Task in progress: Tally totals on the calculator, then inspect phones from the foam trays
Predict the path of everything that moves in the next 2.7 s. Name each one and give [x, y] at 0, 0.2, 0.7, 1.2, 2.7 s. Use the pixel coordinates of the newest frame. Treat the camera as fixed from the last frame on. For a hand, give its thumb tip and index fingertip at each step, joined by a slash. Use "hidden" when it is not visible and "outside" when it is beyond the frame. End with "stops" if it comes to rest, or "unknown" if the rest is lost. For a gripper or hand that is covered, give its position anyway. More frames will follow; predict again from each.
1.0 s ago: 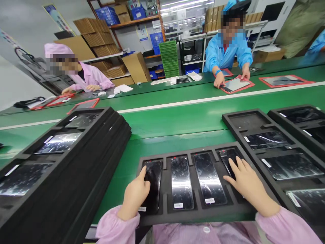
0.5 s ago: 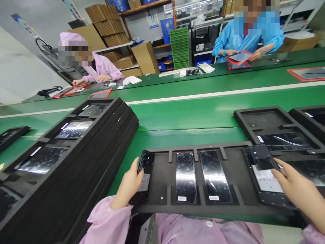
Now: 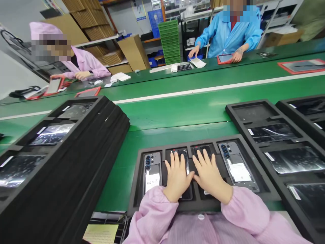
dark smartphone with white label: [182, 173] [180, 170] [183, 173] [181, 163] [181, 163]
left hand: [186, 171]/[182, 155] [181, 170]/[180, 152] [174, 170]/[173, 157] [196, 217]/[194, 186] [187, 199]/[191, 192]
right hand: [196, 170]/[192, 156] [203, 168]/[195, 154] [218, 162]/[214, 153] [251, 171]/[250, 160] unknown

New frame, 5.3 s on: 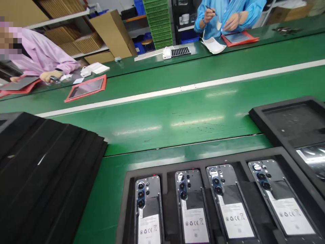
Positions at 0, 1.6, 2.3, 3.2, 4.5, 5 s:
dark smartphone with white label: [149, 213] [149, 213] [152, 224] outside [196, 211] [208, 228]
dark smartphone with white label: [192, 207] [192, 207] [192, 207] [192, 207] [194, 222] hidden
dark smartphone with white label: [282, 200] [274, 206] outside outside hidden [231, 192]

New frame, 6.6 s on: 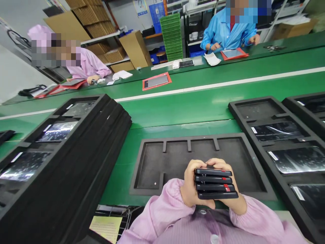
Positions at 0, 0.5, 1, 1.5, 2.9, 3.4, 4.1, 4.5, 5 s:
dark smartphone with white label: [214, 180] [213, 172] [214, 165] [208, 165] [218, 177] [221, 189] [224, 207] [222, 194] [219, 188]
dark smartphone with white label: [213, 173] [212, 165] [217, 165] [211, 166] [221, 182] [223, 194] [226, 212] [224, 199] [219, 193]
dark smartphone with white label: [215, 188] [215, 179] [212, 164] [205, 163] [218, 171] [221, 183] [223, 199] [221, 187] [218, 182]
dark smartphone with white label: [218, 195] [217, 186] [208, 164] [202, 165] [216, 166] [219, 176] [219, 187] [219, 179] [217, 175]
left hand: [214, 221]/[204, 167] [214, 191]/[203, 160] [205, 140]/[203, 137] [202, 134]/[207, 137] [220, 205]/[207, 162] [219, 193]/[212, 173] [214, 192]/[213, 183] [214, 216]/[214, 177] [207, 182]/[211, 174]
right hand: [211, 190]/[215, 169] [207, 178]/[208, 161] [211, 157]/[209, 149] [210, 156]/[203, 147] [217, 189]/[217, 166] [223, 203]/[221, 176] [227, 222]/[223, 188] [224, 209]/[221, 179] [216, 194]/[219, 176]

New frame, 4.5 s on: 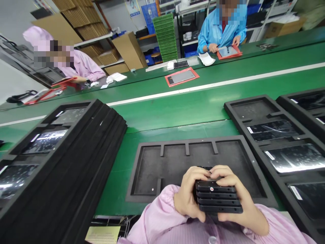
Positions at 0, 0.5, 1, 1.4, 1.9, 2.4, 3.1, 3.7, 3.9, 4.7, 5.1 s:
dark smartphone with white label: [219, 203] [215, 196] [217, 214] [218, 210] [222, 214] [222, 217] [221, 204] [225, 211] [223, 214] [222, 210] [221, 208]
dark smartphone with white label: [221, 209] [216, 202] [219, 222] [221, 218] [225, 222] [225, 223] [222, 210] [227, 219] [225, 222] [224, 217] [223, 216]
dark smartphone with white label: [218, 196] [214, 190] [216, 207] [217, 203] [220, 207] [220, 209] [221, 197] [222, 202] [220, 205] [219, 202] [219, 200]
dark smartphone with white label: [215, 186] [213, 182] [214, 195] [215, 192] [216, 195] [217, 197] [221, 184] [216, 168] [215, 173] stops
left hand: [212, 228]/[210, 183] [203, 192]/[208, 180] [202, 211]/[209, 194] [202, 207]/[207, 189] unknown
right hand: [221, 220]/[218, 186] [213, 203]/[215, 183] [213, 223]/[217, 198] [214, 218]/[217, 194] [221, 226]/[219, 195] [222, 228]/[219, 195] [223, 206]/[224, 194] [225, 224]/[222, 199] [223, 227]/[219, 202] [222, 223]/[219, 201] [222, 222]/[218, 200]

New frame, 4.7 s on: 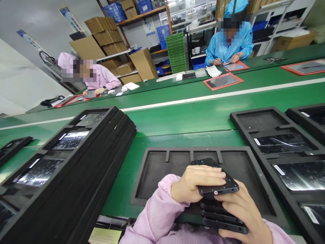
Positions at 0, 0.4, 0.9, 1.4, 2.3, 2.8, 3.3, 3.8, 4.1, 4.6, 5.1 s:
dark smartphone with white label: [223, 218] [223, 217] [223, 211] [224, 210] [223, 209] [225, 214] [223, 216] [224, 208] [220, 185] [230, 216] [208, 177]
dark smartphone with white label: [225, 226] [225, 225] [225, 218] [226, 217] [225, 216] [227, 221] [224, 223] [226, 216] [222, 190] [231, 224] [204, 177]
dark smartphone with white label: [221, 210] [221, 209] [219, 203] [221, 203] [220, 202] [222, 206] [220, 209] [221, 201] [219, 180] [229, 209] [212, 178]
dark smartphone with white label: [216, 182] [217, 182] [216, 186] [219, 187] [217, 184] [215, 185] [212, 185] [213, 183] [217, 175] [225, 197] [215, 178]
left hand: [217, 191]/[230, 187] [219, 189]/[232, 185] [214, 193]/[222, 188] [219, 196]/[212, 194] [216, 192]/[212, 194] [189, 154]/[185, 158] [189, 126]/[183, 136] [191, 148]/[189, 137] [225, 216]/[207, 170] [218, 206]/[218, 191] [216, 184]/[213, 188]
right hand: [223, 231]/[221, 210] [224, 230]/[221, 209] [223, 216]/[222, 200] [226, 218]/[222, 200] [225, 218]/[222, 199] [228, 224]/[223, 203] [226, 227]/[223, 206] [227, 219]/[223, 199] [222, 199]/[221, 175] [235, 239]/[233, 199] [216, 151]/[214, 146]

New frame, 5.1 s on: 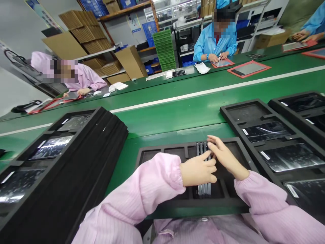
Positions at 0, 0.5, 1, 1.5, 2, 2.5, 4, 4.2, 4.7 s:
left hand: [210, 175]/[208, 179] [192, 159]/[194, 140] [194, 154]/[195, 143] [195, 157]/[195, 143] [195, 155]/[194, 144] [196, 154]/[194, 144] [196, 162]/[194, 140] [198, 162]/[195, 140] [198, 167]/[193, 161]
right hand: [208, 143]/[206, 139] [199, 146]/[195, 144] [199, 150]/[194, 143] [199, 151]/[194, 143] [199, 151]/[195, 145] [198, 152]/[196, 145] [200, 158]/[195, 143] [198, 159]/[195, 144] [198, 158]/[201, 140]

